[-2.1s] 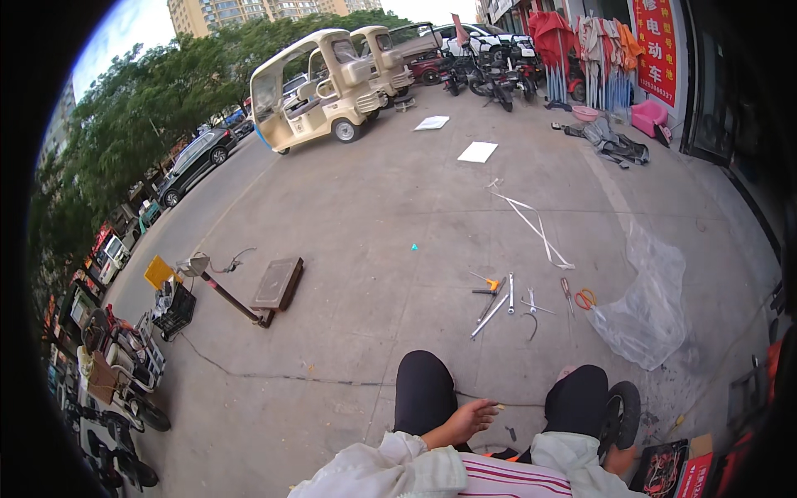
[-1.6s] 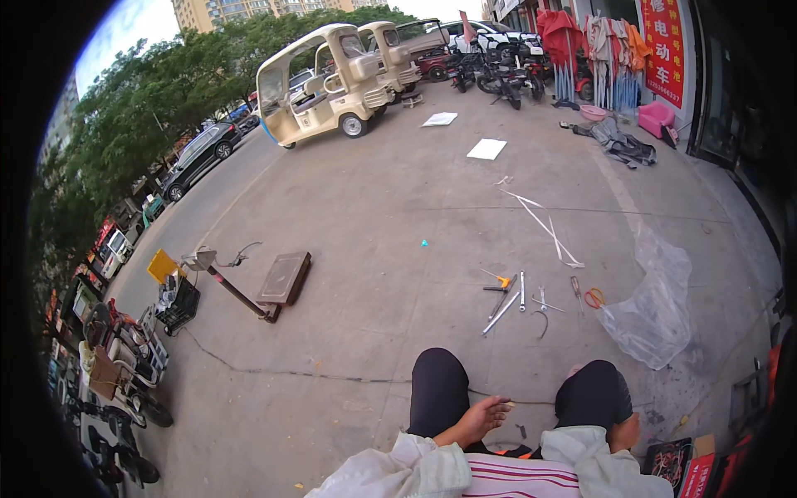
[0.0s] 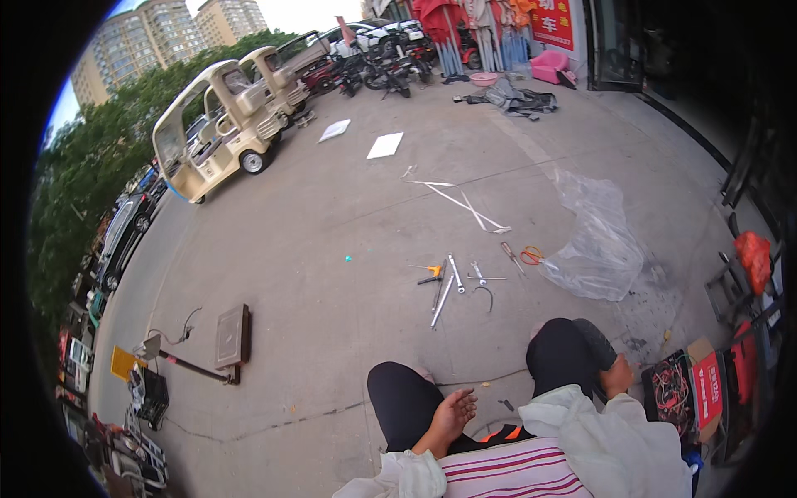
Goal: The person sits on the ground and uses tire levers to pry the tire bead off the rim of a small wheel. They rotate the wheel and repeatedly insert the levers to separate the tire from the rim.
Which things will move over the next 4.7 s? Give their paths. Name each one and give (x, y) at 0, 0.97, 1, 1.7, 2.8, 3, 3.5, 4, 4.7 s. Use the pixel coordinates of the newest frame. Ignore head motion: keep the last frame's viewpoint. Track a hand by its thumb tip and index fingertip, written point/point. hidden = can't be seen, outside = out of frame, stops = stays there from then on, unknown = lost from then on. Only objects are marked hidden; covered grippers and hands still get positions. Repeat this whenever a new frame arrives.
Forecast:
small wheel with black tire: (595, 349) (604, 356) (604, 355) (605, 349) (606, 352) stops
right hand: (604, 367)/(616, 357) (616, 376)/(629, 360) (617, 376)/(629, 360) (617, 377)/(629, 366) (618, 383)/(632, 370) (619, 384)/(634, 369) (620, 384)/(637, 366) (620, 376)/(633, 370) (622, 373)/(633, 371)

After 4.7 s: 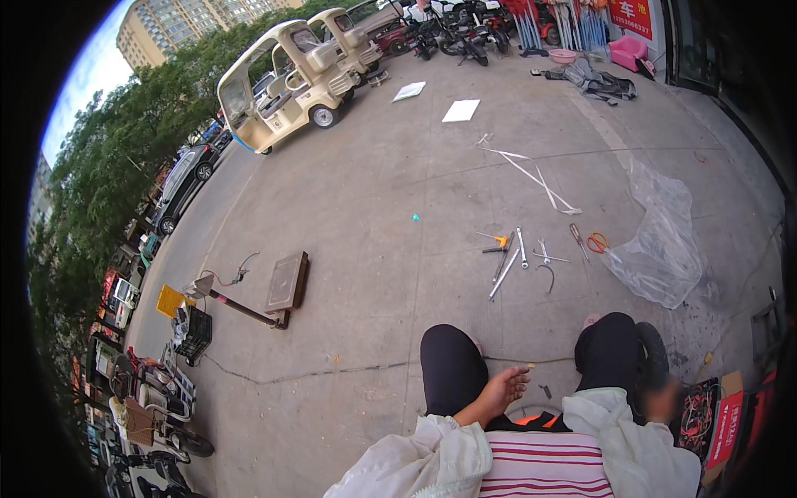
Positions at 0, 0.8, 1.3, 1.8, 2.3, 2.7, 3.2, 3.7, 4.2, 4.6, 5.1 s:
small wheel with black tire: (651, 356) (651, 366) (651, 363) (661, 306) (545, 192) (459, 217) (462, 222) (456, 221) (444, 235) stops
shiny steel tire lever: (504, 274) (504, 274) (504, 274) (504, 274) (504, 274) (504, 274) (504, 274) (507, 279) (517, 274) (498, 211) (501, 191)
right hand: (658, 379)/(667, 380) (652, 392)/(668, 385) (652, 389)/(668, 382) (674, 295)/(687, 282) (558, 185)/(562, 163) (459, 224)/(451, 209) (520, 270)/(517, 268) (506, 280)/(507, 279) (519, 281)/(516, 279) (498, 222)/(501, 227) (494, 194)/(488, 199)

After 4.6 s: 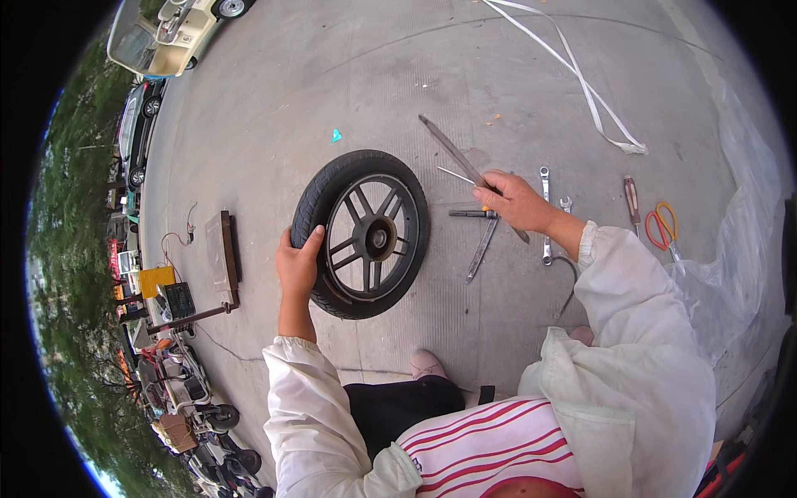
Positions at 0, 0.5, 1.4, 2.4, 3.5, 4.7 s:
small wheel with black tire: (362, 234) (364, 231) (388, 200) (352, 221) (361, 220) (370, 217)
shiny steel tire lever: (473, 177) (480, 154) (478, 117) (301, 119) (386, 223) (395, 224)
left hand: (319, 228)/(304, 226) (286, 229)/(304, 225) (365, 183)/(336, 173) (326, 196)/(314, 188) (323, 213)/(308, 195) (341, 229)/(312, 195)
right hand: (474, 197)/(482, 199) (458, 155)/(442, 164) (434, 132)/(438, 138) (301, 153)/(322, 157) (428, 256)/(407, 242) (505, 211)/(500, 204)

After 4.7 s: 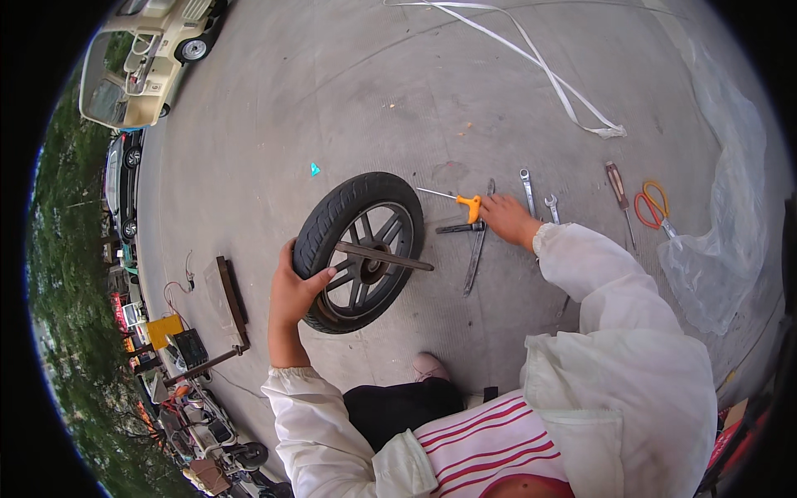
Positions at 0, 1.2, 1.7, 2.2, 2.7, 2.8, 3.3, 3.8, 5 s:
small wheel with black tire: (359, 253) (388, 266) (388, 275) (397, 276) stops
shiny steel tire lever: (384, 256) (378, 270) (387, 282) (390, 282) (392, 283) (393, 283) (385, 291) stops
dark steel tire lever: (479, 242) (479, 242) (479, 242) (479, 242) (488, 240) (494, 240) (457, 225) (406, 200) (393, 187)
left hand: (332, 270)/(299, 240) (331, 243)/(328, 238) (362, 248)/(342, 236) (392, 263)/(373, 245) (399, 268)/(380, 248) (399, 268)/(381, 247) (386, 275)/(364, 258) (407, 273)/(384, 252) (397, 268)/(392, 263)
right hand: (492, 219)/(486, 212) (425, 271)/(448, 265) (491, 298)/(499, 297) (486, 307)/(499, 300) (495, 249)/(512, 254) (503, 249)/(515, 250) (498, 231)/(504, 229) (420, 196)/(434, 186) (408, 189)/(417, 176)

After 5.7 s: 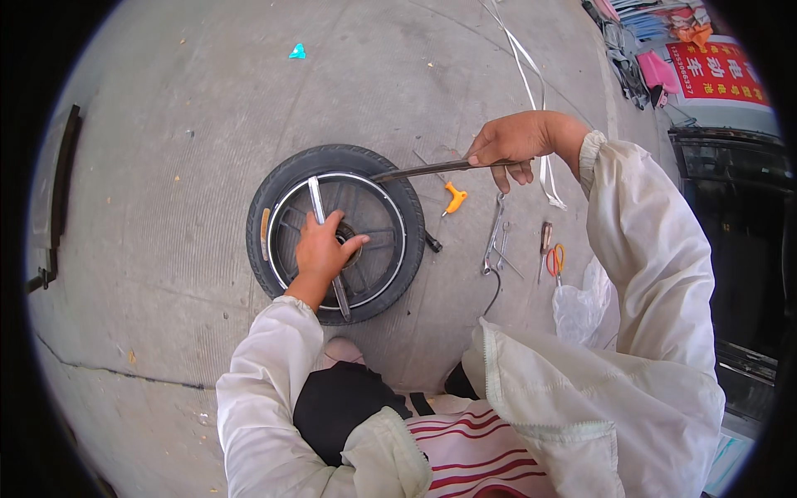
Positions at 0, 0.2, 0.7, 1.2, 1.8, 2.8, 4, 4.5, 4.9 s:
shiny steel tire lever: (330, 248) (330, 248) (328, 247) (322, 250) (313, 254) (325, 256) (327, 265) stops
dark steel tire lever: (451, 166) (448, 183) (405, 245) (422, 213) (411, 198) (399, 211) (394, 217) stops
orange T-handle hex key: (453, 193) (453, 193) (453, 193) (453, 193) (442, 196) (438, 211) stops
black socket wrench: (433, 243) (433, 243) (433, 243) (433, 243) hidden hidden hidden hidden (411, 213)
left hand: (364, 240)/(340, 216) (366, 239)/(342, 216) (359, 235)/(334, 210) (342, 247)/(309, 208) (332, 243)/(290, 215) (337, 245)/(297, 220) (339, 252)/(293, 230) (339, 250)/(297, 226) (340, 248)/(297, 224)
right hand: (472, 158)/(474, 169) (467, 185)/(467, 198) (408, 274)/(412, 269) (424, 248)/(436, 234) (411, 228)/(418, 209) (408, 238)/(408, 230) (407, 244)/(407, 234) (410, 242)/(410, 231) (410, 238)/(413, 230)

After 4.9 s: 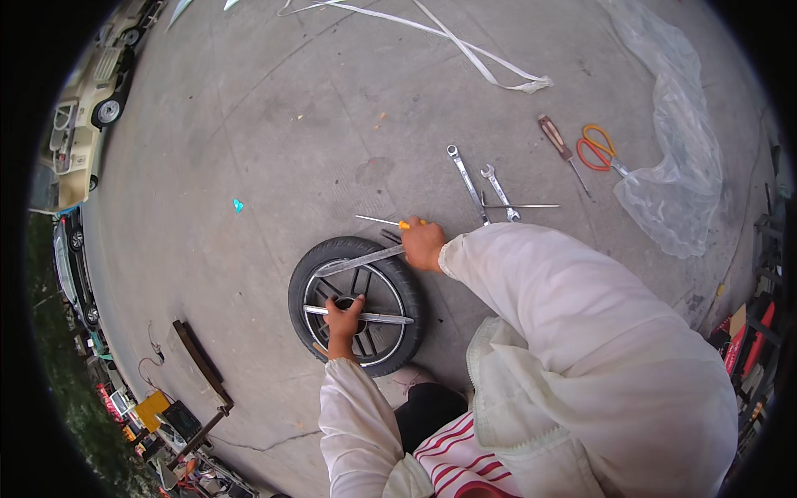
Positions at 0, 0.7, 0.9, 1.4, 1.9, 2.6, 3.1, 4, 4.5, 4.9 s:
small wheel with black tire: (355, 306) (389, 288) (416, 270) stops
shiny steel tire lever: (357, 315) (393, 299) (420, 278) (416, 280) (415, 280) (417, 281) stops
dark steel tire lever: (371, 258) (509, 158) (519, 145) (496, 192) (487, 180) (480, 182) (475, 218) (464, 172) (462, 170) (456, 168)
orange T-handle hex key: (403, 224) (547, 155) (532, 167) stops
black socket wrench: (391, 235) (529, 158) (517, 179) stops
left hand: (363, 297)/(333, 297) (404, 286)/(370, 275) (435, 268)/(398, 255) (418, 254)/(399, 246) (417, 258)/(411, 257) (419, 258)/(412, 259) (422, 253)/(415, 257) stops
right hand: (414, 249)/(415, 239) (534, 177)/(543, 167) (542, 171)/(543, 159) (532, 181)/(534, 175) (513, 161)/(523, 155) (501, 172)/(512, 166) (484, 225)/(497, 238) (484, 150)/(489, 145) (479, 139)/(488, 144) (471, 148)/(477, 139)

